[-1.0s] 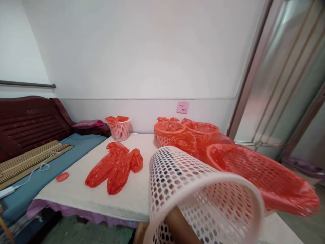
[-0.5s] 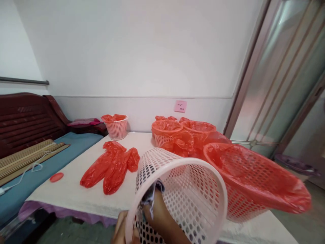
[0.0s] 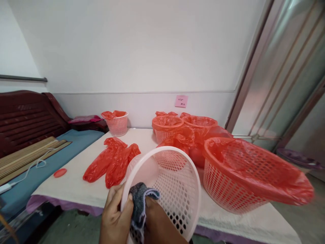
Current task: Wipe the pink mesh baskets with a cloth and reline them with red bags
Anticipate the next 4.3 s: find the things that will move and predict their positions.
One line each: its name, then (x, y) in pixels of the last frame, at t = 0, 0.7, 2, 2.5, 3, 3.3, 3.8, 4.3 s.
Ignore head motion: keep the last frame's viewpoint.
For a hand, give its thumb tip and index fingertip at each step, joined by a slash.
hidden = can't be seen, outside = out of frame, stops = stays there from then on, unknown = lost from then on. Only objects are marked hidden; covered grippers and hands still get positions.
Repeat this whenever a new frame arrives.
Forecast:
pale pink mesh basket: (161, 191) (156, 191) (156, 182) (160, 186) (165, 190) (153, 182) (158, 189) (164, 188)
gray cloth with lilac trim: (141, 205) (147, 213) (138, 189) (156, 174) (159, 184) (162, 191) (154, 208) (142, 201)
left hand: (130, 195)/(133, 187) (132, 165)/(137, 159) (136, 218)/(137, 207) unknown
right hand: (136, 215)/(132, 203) outside/(143, 232) (140, 202)/(134, 199) (153, 174)/(150, 169) unknown

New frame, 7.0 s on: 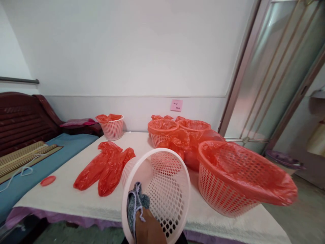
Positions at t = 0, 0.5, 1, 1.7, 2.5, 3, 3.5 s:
pale pink mesh basket: hidden (138, 199) (127, 198) (166, 200) (169, 211) (169, 207) (169, 203)
gray cloth with lilac trim: (136, 205) (134, 218) (141, 215) (146, 181) (157, 183) (154, 193) (142, 219)
right hand: (137, 226)/(132, 215) (133, 236)/(135, 232) (145, 231)/(147, 232) (147, 168)/(147, 167) (157, 176)/(155, 173) (149, 204)/(149, 200) (148, 240)/(136, 227)

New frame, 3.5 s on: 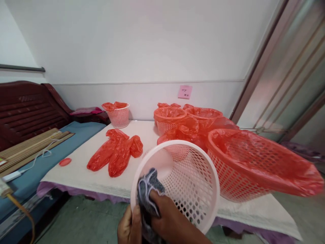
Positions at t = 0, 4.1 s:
pale pink mesh basket: (175, 186) (145, 176)
gray cloth with lilac trim: (149, 198) (183, 190)
left hand: (137, 204)/(142, 201) (122, 194)/(122, 191)
right hand: (155, 216)/(144, 205) (187, 192)/(184, 181)

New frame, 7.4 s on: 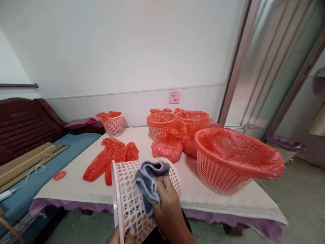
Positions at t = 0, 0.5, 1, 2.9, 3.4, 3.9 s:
pale pink mesh basket: hidden (145, 183) hidden hidden hidden (134, 186)
gray cloth with lilac trim: (150, 183) (132, 199) (168, 187) (175, 178) (137, 190) (166, 182)
right hand: (158, 200)/(149, 183) (137, 216)/(135, 213) (166, 197)/(162, 192) (171, 181)/(171, 178) (136, 204)/(134, 194) (161, 197)/(157, 191)

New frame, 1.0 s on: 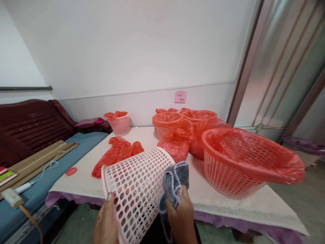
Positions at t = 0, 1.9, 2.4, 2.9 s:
gray cloth with lilac trim: (174, 186) (181, 178) (144, 188) (172, 182)
right hand: (172, 197)/(168, 192) (178, 181)/(177, 178) (142, 202)/(141, 192) (167, 196)/(163, 190)

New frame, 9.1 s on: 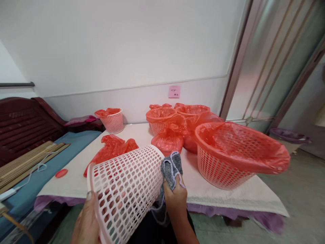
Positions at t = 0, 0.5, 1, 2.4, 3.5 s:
pale pink mesh basket: (127, 190) (141, 160) (139, 159) (139, 169) (130, 165)
gray cloth with lilac trim: (170, 176) (134, 184) (142, 176) (164, 168) (121, 210)
left hand: (98, 191)/(103, 185) (114, 167)/(119, 163) (126, 163)/(131, 157) (126, 191)/(131, 192) (95, 179)/(104, 174)
right hand: (167, 181)/(165, 179) (124, 217)/(123, 191) (134, 200)/(132, 183) (166, 165)/(167, 161) (120, 226)/(116, 208)

